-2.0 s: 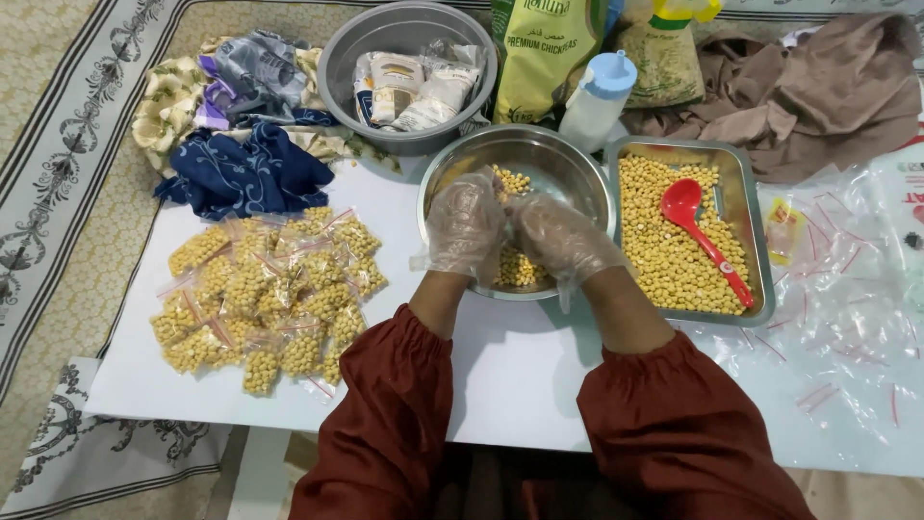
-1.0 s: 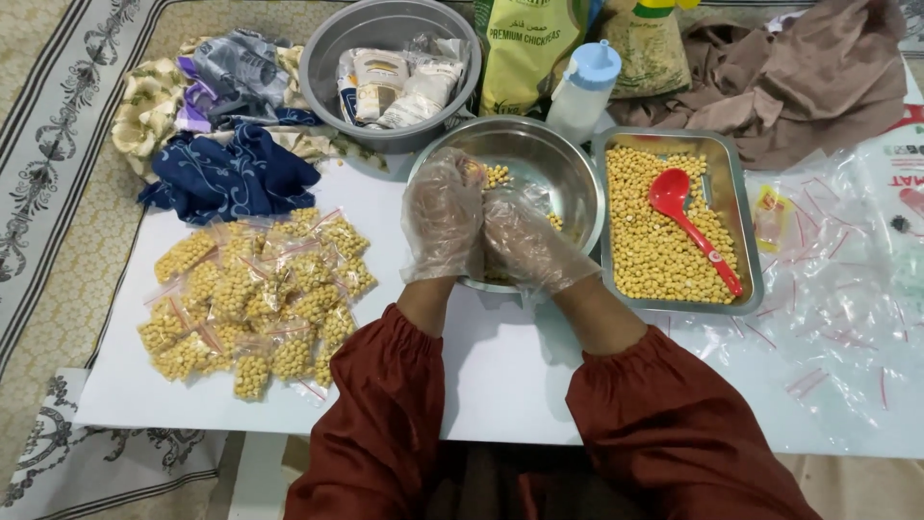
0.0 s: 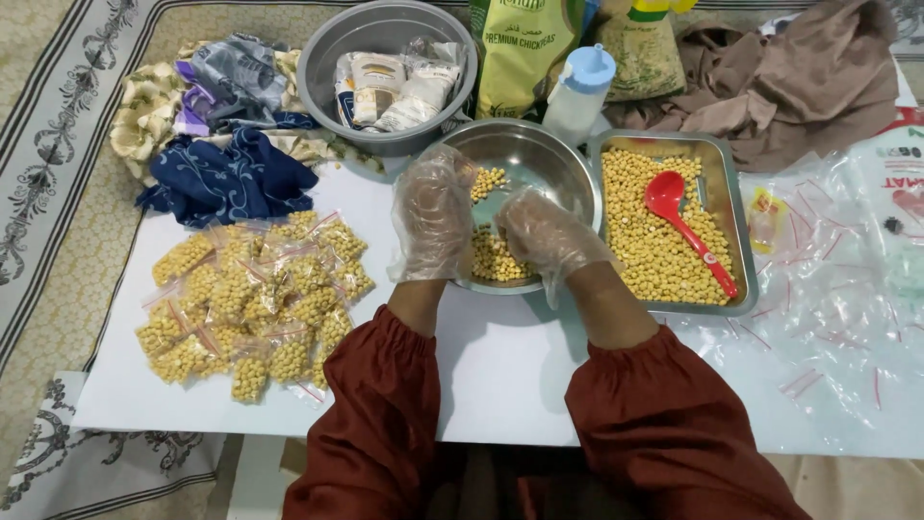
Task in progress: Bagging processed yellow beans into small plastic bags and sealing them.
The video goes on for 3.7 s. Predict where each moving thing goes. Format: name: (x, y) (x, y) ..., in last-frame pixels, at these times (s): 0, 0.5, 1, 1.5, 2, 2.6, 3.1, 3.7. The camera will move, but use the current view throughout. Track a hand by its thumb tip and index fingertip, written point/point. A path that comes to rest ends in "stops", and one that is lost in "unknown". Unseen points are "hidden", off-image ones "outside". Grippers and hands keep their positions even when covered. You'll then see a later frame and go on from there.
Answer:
small zip bag of yellow beans: (472, 181) (510, 201) (476, 182) (506, 203) (477, 184) (502, 192) (480, 185) (503, 200)
left hand: (475, 178)/(457, 160) (534, 210)/(520, 200) (473, 181)/(468, 162) (531, 220)/(510, 202) (473, 193)/(463, 165) (524, 207)/(510, 185) (500, 195)/(484, 179) (536, 221)/(520, 203)
right hand: (511, 236)/(519, 225) (525, 183)/(516, 169) (530, 203)/(512, 189) (519, 192)/(509, 192) (542, 218)/(545, 220) (530, 191)/(538, 148) (525, 204)/(514, 205) (541, 213)/(516, 186)

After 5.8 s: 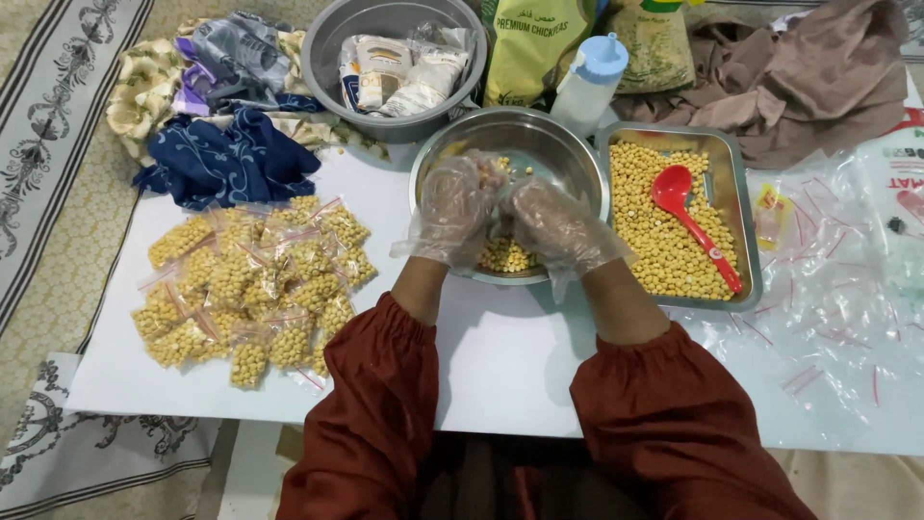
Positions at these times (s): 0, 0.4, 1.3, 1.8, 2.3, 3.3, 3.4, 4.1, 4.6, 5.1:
small zip bag of yellow beans: (495, 175) (517, 194) (511, 189) (511, 189) (522, 185) (523, 196) (525, 180) (521, 196) (521, 178) (518, 160)
left hand: (495, 189)/(492, 175) (536, 203)/(523, 198) (536, 196)/(532, 190) (527, 200)/(520, 191) (549, 192)/(530, 192) (529, 167)/(526, 171) (547, 177)/(534, 172) (520, 161)/(522, 173) (549, 193)/(534, 173) (518, 165)/(514, 155)
right hand: (524, 191)/(507, 194) (533, 169)/(525, 156) (575, 191)/(590, 154) (546, 156)/(514, 148) (538, 173)/(531, 169) (556, 163)/(541, 169) (554, 170)/(532, 162) (558, 159)/(527, 150) (553, 163)/(532, 160) (560, 163)/(544, 152)

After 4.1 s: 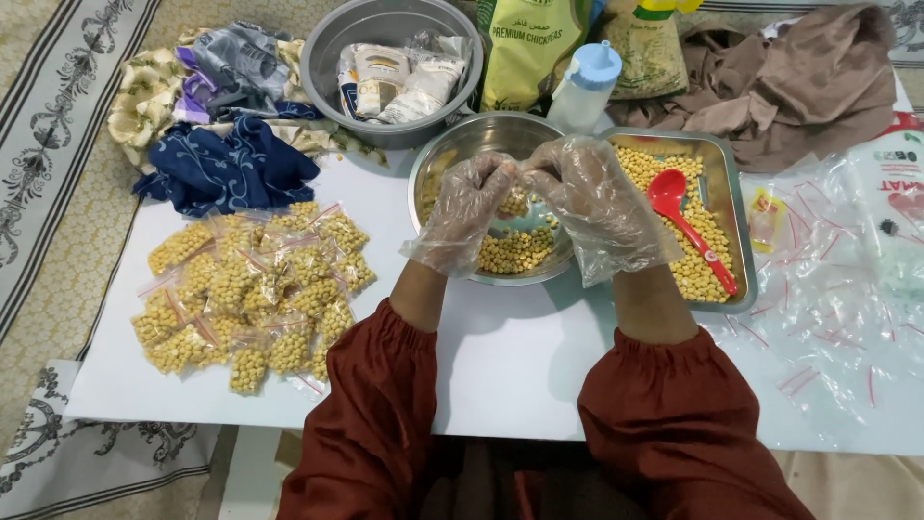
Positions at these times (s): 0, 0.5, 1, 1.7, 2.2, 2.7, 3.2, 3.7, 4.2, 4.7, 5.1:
small zip bag of yellow beans: (515, 196) (516, 178) (514, 161) (508, 159) (512, 161) (516, 171) (505, 175) (262, 202) (253, 227) (219, 240) (219, 240)
left hand: (515, 162)/(518, 175) (544, 194)/(530, 175) (513, 167)/(509, 157) (513, 169)/(508, 150) (517, 172)/(509, 148) (505, 171)/(505, 165) (483, 171)/(489, 164) (226, 197)/(231, 189) (222, 231)/(216, 229) (429, 195)/(427, 179) (681, 219)/(681, 199)
right hand: (552, 160)/(522, 151) (547, 164)/(526, 161) (555, 165)/(538, 153) (536, 156)/(535, 151) (539, 149)/(539, 151) (545, 166)/(539, 173) (527, 167)/(523, 175) (282, 183)/(278, 199) (295, 217)/(290, 213) (458, 186)/(443, 185) (706, 235)/(703, 223)

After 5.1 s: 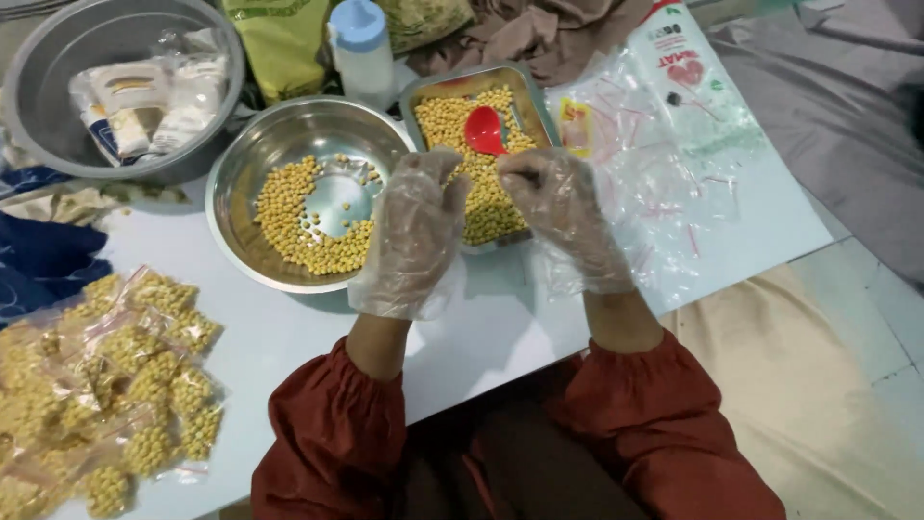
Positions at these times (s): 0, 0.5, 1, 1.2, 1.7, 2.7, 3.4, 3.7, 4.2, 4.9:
small clear zip bag: hidden hidden (653, 165) (654, 168) (429, 117) (320, 168) (314, 177) stops
left hand: (468, 176)/(462, 156) (641, 167)/(646, 156) (639, 169)/(635, 147) (660, 169)/(637, 162) (425, 101)/(421, 108) (317, 170)/(324, 180) (309, 150)/(317, 155) (291, 144)/(306, 159) (300, 142)/(310, 156) (300, 153)/(316, 161)
right hand: (503, 180)/(496, 170) (700, 159)/(695, 149) (684, 157)/(680, 165) (699, 136)/(696, 139) (444, 132)/(441, 127) (349, 165)/(323, 165) (308, 156)/(295, 141) (317, 150)/(298, 142) (307, 160)/(291, 143) (317, 158)/(292, 148)

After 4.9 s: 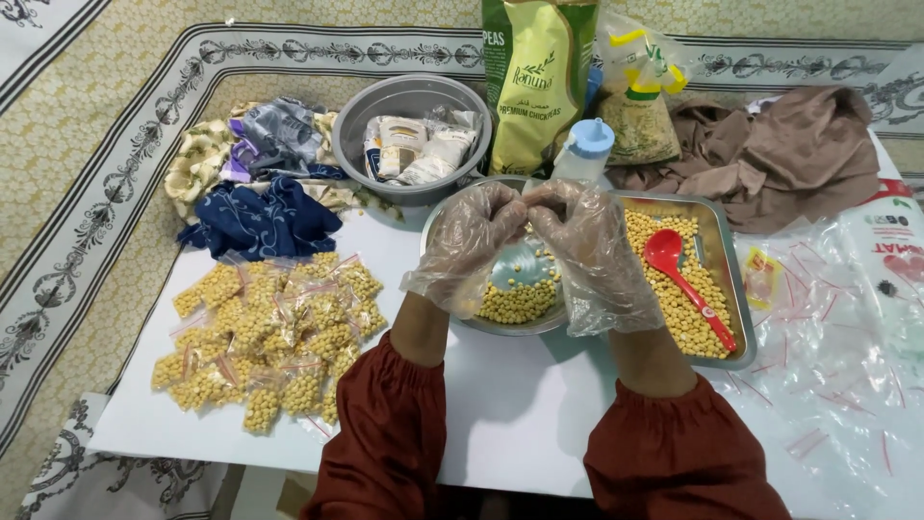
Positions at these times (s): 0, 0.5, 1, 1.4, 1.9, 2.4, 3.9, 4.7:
small clear zip bag: (525, 225) (521, 224) (525, 225) (531, 222) (530, 222) (519, 224) (491, 236) (482, 237)
left hand: (520, 205)/(526, 214) (520, 208)/(526, 211) (527, 212)/(528, 218) (534, 218)/(532, 224) (529, 219)/(528, 228) (508, 212)/(513, 218) (503, 242)/(488, 235) (478, 239)/(472, 245)
right hand: (532, 213)/(518, 201) (523, 220)/(519, 198) (523, 225)/(516, 200) (536, 215)/(522, 198) (534, 223)/(526, 202) (540, 239)/(534, 226) (508, 273)/(507, 266) (508, 275)/(513, 266)

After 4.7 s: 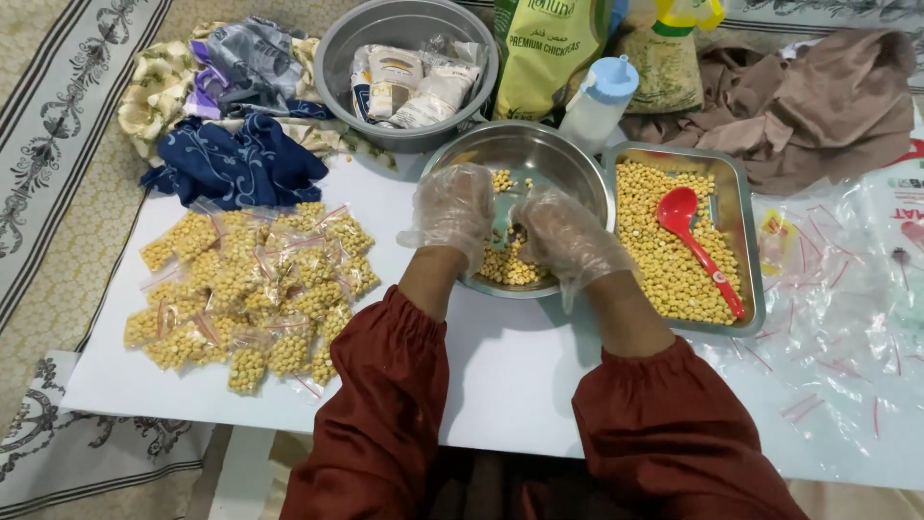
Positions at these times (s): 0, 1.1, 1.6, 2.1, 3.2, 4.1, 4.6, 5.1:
small clear zip bag: (488, 191) (485, 182) (515, 200) (503, 202) stops
left hand: (483, 193)/(475, 199) (484, 171)/(474, 179) (531, 227)/(520, 211) (503, 221)/(502, 209) (521, 222)/(515, 210) (507, 221)/(499, 201) (520, 222)/(515, 206) (514, 221)/(501, 206)
right hand: (514, 234)/(519, 224) (500, 225)/(494, 215) (560, 209)/(576, 170) (538, 214)/(532, 221) (541, 213)/(537, 215) (537, 222)/(532, 225) (560, 199)/(548, 181) (532, 223)/(530, 233)

